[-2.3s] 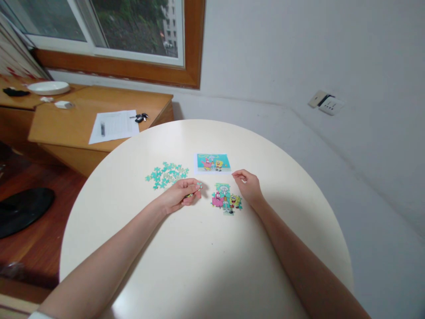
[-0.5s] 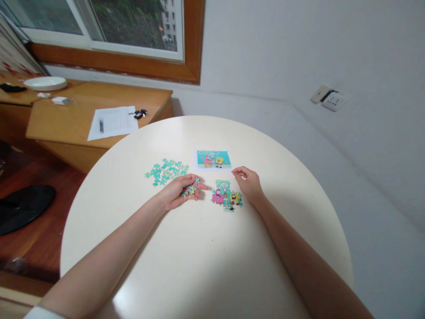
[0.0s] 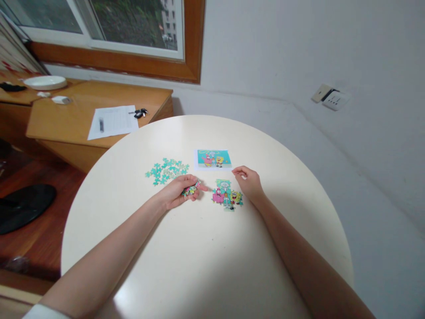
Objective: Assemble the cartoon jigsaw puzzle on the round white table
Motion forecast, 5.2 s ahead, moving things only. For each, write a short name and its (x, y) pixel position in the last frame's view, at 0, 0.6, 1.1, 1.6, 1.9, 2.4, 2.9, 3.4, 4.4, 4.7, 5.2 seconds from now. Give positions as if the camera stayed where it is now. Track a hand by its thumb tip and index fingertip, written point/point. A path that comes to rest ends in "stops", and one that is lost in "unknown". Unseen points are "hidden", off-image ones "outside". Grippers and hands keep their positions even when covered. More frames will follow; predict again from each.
left hand: (200, 180)/(197, 184) (202, 183)/(196, 186) stops

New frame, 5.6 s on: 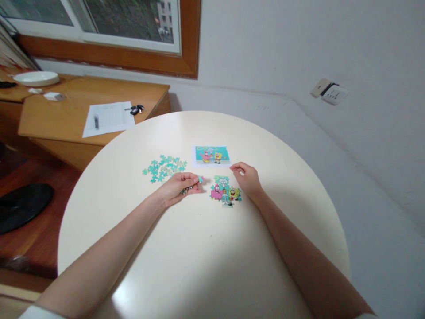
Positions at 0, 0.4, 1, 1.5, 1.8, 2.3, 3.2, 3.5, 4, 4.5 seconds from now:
teal and pink jigsaw piece: (201, 180) (202, 179) (203, 179) (203, 179) (203, 179) (204, 181) (203, 181) (201, 182) (198, 203) (196, 217)
left hand: (201, 180)/(197, 184) (204, 180)/(199, 182) (206, 181)/(199, 183) (205, 181)/(199, 183) (205, 180)/(199, 184) (207, 182)/(198, 186) (203, 182)/(197, 185) (200, 184)/(196, 188) (199, 204)/(193, 208) (196, 220)/(189, 220)
right hand: (236, 171)/(231, 170) (236, 172)/(231, 170) (235, 171)/(230, 170) (236, 171)/(230, 170) (235, 171)/(230, 170) (234, 171)/(229, 169) (224, 174)/(222, 176) (221, 184)/(220, 181) (222, 205)/(220, 200) (224, 212)/(221, 207)

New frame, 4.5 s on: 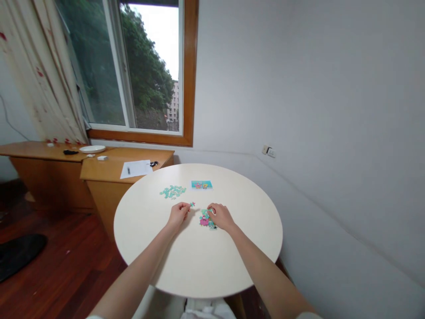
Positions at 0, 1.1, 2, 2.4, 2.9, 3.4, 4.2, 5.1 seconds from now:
teal and pink jigsaw piece: (193, 205) (190, 207) (192, 209) (192, 210) (194, 212) (199, 214) (201, 216) (202, 217)
left hand: (193, 204)/(188, 209) (190, 208)/(185, 212) (192, 208)/(186, 214) (193, 209)/(187, 213) (196, 212)/(188, 217) (201, 215)/(192, 214) (202, 215)/(194, 214) (202, 216)/(196, 215)
right hand: (209, 212)/(208, 210) (211, 212)/(209, 212) (212, 210)/(209, 211) (215, 206)/(213, 209) (221, 203)/(218, 206) (219, 205)/(216, 207) (218, 206)/(216, 208) (213, 209)/(212, 211)

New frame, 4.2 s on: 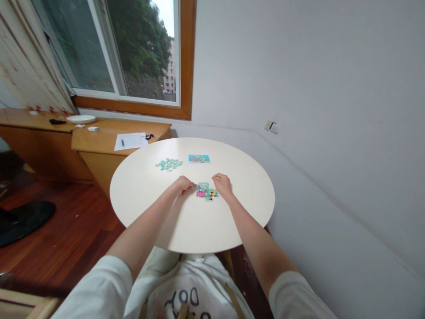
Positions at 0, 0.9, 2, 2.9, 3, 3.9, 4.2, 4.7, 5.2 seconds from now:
left hand: (198, 186)/(190, 185) (198, 187)/(191, 186) (198, 189)/(193, 188) (177, 174)/(173, 178) stops
right hand: (214, 178)/(212, 181) (209, 181)/(207, 183) (200, 186)/(207, 189) (210, 176)/(212, 183) (208, 176)/(208, 177) (190, 185)/(196, 177) (197, 179)/(205, 173) (201, 182)/(208, 176) (199, 185)/(206, 178)

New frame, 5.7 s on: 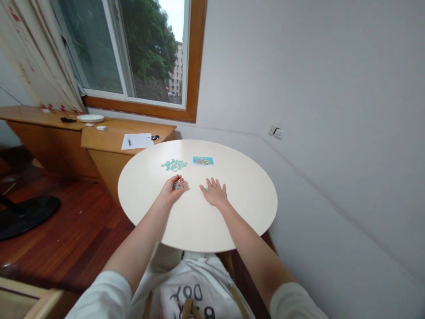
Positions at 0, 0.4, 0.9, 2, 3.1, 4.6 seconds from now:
small greenish jigsaw piece: hidden hidden hidden (191, 180) (201, 181) (199, 188)
left hand: (178, 176)/(178, 176) (177, 177)/(182, 174) (183, 185)/(187, 176) (192, 183)/(190, 186) (197, 186)/(196, 189) (199, 188)/(197, 191)
right hand: (200, 186)/(207, 179) (200, 184)/(205, 178) (210, 178)/(207, 176) (205, 182)/(201, 184) (202, 180)/(202, 183) (200, 186)/(201, 186)

